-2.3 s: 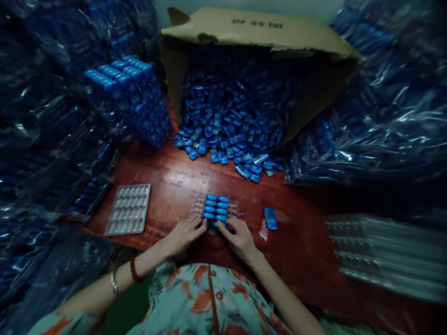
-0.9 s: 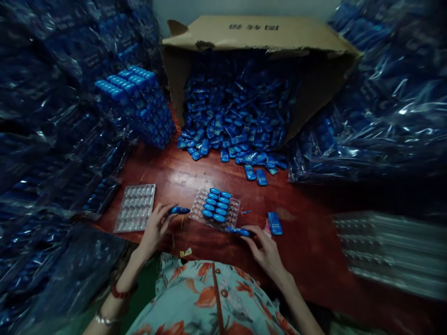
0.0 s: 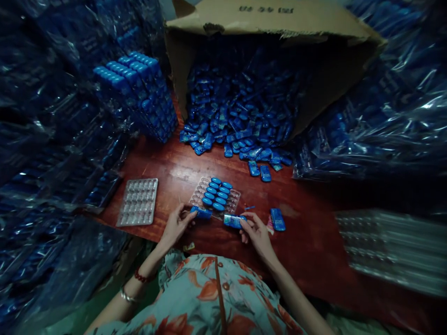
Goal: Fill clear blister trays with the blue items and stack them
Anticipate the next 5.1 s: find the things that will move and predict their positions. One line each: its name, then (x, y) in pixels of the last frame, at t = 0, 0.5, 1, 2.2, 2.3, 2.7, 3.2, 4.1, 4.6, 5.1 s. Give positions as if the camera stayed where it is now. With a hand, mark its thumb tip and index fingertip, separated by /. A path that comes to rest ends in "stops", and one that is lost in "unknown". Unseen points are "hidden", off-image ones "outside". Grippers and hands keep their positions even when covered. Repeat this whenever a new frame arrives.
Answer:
small blue container: (201, 213) (198, 233) (198, 217) (208, 213) stops
small blue container: (234, 221) (234, 232) (218, 219) (221, 211) stops
small blue container: hidden hidden hidden hidden (199, 149) (197, 162) (186, 188) (193, 181) stops
small blue container: hidden hidden hidden (254, 166) (253, 166) (252, 185) (230, 184) (226, 179) stops
left hand: (197, 211)/(194, 209) (193, 234)/(196, 222) (190, 221)/(196, 212) (203, 165)/(197, 169) (203, 155)/(198, 154) (194, 164)/(196, 162) (187, 190)/(187, 187) (193, 186)/(198, 188) (199, 170)/(203, 156) (198, 158)/(198, 158)
right hand: (241, 220)/(241, 217) (242, 229)/(243, 222) (229, 223)/(219, 215) (255, 177)/(254, 171) (253, 170)/(256, 166) (251, 188)/(251, 178) (241, 185)/(228, 181) (231, 184)/(222, 184) (232, 173)/(227, 166) (245, 169)/(244, 160)

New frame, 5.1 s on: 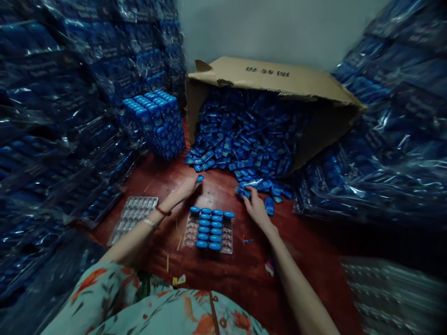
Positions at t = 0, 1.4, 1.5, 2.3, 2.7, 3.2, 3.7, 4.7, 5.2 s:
small blue container: (199, 180) (193, 215) (195, 215) (191, 216) (196, 214) stops
small blue container: (244, 193) (228, 220) (229, 221) (224, 218) (230, 217) stops
small blue container: hidden hidden hidden hidden hidden (192, 168) (174, 229) (196, 219) (196, 219)
small blue container: hidden hidden hidden hidden (247, 183) (255, 211) (228, 225) (232, 226) (232, 226)
small blue container: hidden hidden hidden hidden hidden (207, 170) (207, 170) (207, 170) (193, 186)
small blue container: hidden hidden hidden hidden hidden hidden (256, 200) (256, 200) (262, 227)
left hand: (201, 181)/(201, 181) (190, 222)/(199, 218) (187, 222)/(199, 218) (188, 222)/(197, 219) (197, 175)/(195, 174) (191, 171)/(193, 168) (169, 232)/(166, 226) (199, 189)/(204, 185) (194, 187)/(195, 183)
right hand: (246, 197)/(245, 188) (234, 225)/(229, 220) (232, 225)/(227, 221) (232, 223)/(223, 215) (250, 189)/(244, 182) (253, 212)/(252, 204) (235, 229)/(223, 223) (256, 215)/(254, 205) (260, 229)/(262, 224)

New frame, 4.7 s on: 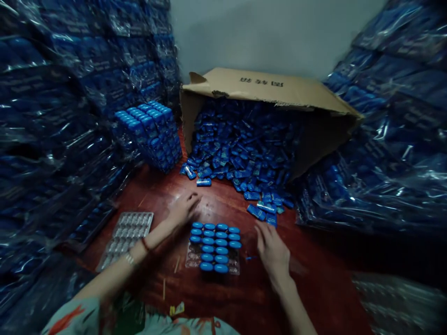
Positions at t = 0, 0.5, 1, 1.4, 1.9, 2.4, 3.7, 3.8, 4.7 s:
small blue container: (204, 182) (190, 200) (183, 247) (190, 247) stops
small blue container: (256, 213) (265, 245) (235, 256) (234, 255) (231, 254) stops
small blue container: hidden hidden hidden hidden hidden (189, 173) hidden hidden (188, 253)
small blue container: hidden (271, 222) (271, 222) (271, 222) (271, 222) (271, 222) (233, 262) (233, 261) (229, 257)
left hand: (196, 204)/(201, 199) (190, 201)/(192, 196) (183, 249)/(182, 246) (182, 250)/(192, 242) (186, 258)/(200, 249) (191, 182)/(192, 175) unknown
right hand: (258, 232)/(255, 221) (263, 248)/(265, 241) (250, 263)/(234, 252) (250, 264)/(233, 254) (236, 260)/(226, 254) (264, 241)/(257, 228) (249, 271)/(234, 260) (247, 271)/(231, 262) (305, 295)/(303, 291)

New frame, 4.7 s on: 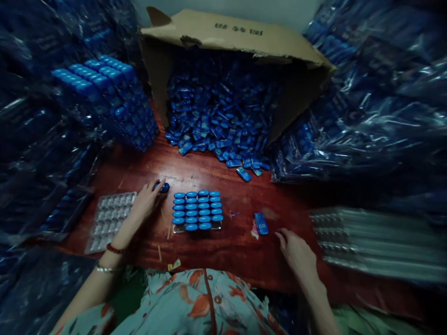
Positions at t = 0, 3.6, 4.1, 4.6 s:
clear blister tray of blue items: (197, 211) (63, 40) (63, 36) (76, 36)
left hand: (162, 193)/(164, 182) (7, 50)/(14, 52) (46, 71)/(56, 80) (69, 102)/(62, 100)
right hand: (277, 232)/(276, 230) (103, 24)/(108, 28) unknown

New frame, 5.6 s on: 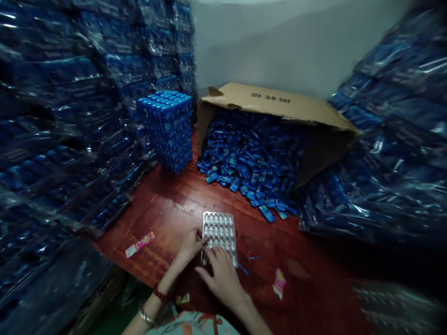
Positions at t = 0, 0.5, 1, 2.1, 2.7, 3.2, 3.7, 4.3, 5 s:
empty clear blister tray: (219, 237) (231, 238) (226, 232) hidden (201, 245) (201, 242) (195, 236) (189, 230) (188, 229)
empty clear blister tray: hidden hidden hidden hidden hidden hidden (216, 259) (270, 227) (234, 209)
left hand: (206, 236)/(203, 234) (223, 236)/(229, 238) (229, 238)/(214, 219) unknown
right hand: (204, 260)/(204, 247) (236, 271)/(229, 268) (223, 263)/(224, 264) (214, 261)/(217, 251) (221, 263)/(221, 272) (212, 275)/(213, 267) (224, 264)/(225, 274) (285, 251)/(284, 251) (230, 223)/(229, 223)

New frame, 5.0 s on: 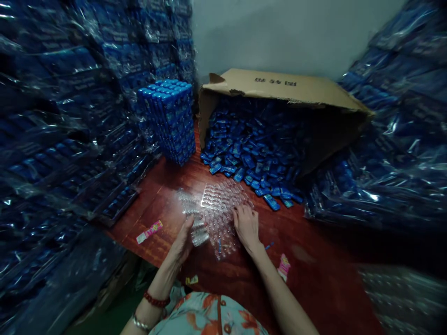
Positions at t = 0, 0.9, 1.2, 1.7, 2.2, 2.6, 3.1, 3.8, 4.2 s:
empty clear blister tray: (193, 216) (183, 200) (188, 197) (180, 191) (187, 178) stops
empty clear blister tray: (218, 197) (218, 197) (218, 197) (218, 197) (220, 192) (224, 180) stops
empty clear blister tray: (238, 197) (236, 197) (236, 197) (238, 199) (258, 225) (258, 237) stops
empty clear blister tray: hidden (196, 193) (198, 172) stops
left hand: (194, 213)/(202, 215) (186, 212)/(184, 208) (182, 206)/(175, 203) (173, 186)/(166, 177) (203, 203)/(208, 196) (237, 197)/(241, 189) (226, 164)/(225, 156) (243, 155)/(236, 150) (250, 182)/(251, 175)
right hand: (234, 210)/(233, 211) (213, 194)/(208, 193) (212, 198)/(208, 195) (241, 204)/(241, 195) (265, 237)/(262, 230) (262, 183)/(264, 177) (257, 182)/(257, 175) (263, 170)/(261, 166) (278, 199)/(270, 193)

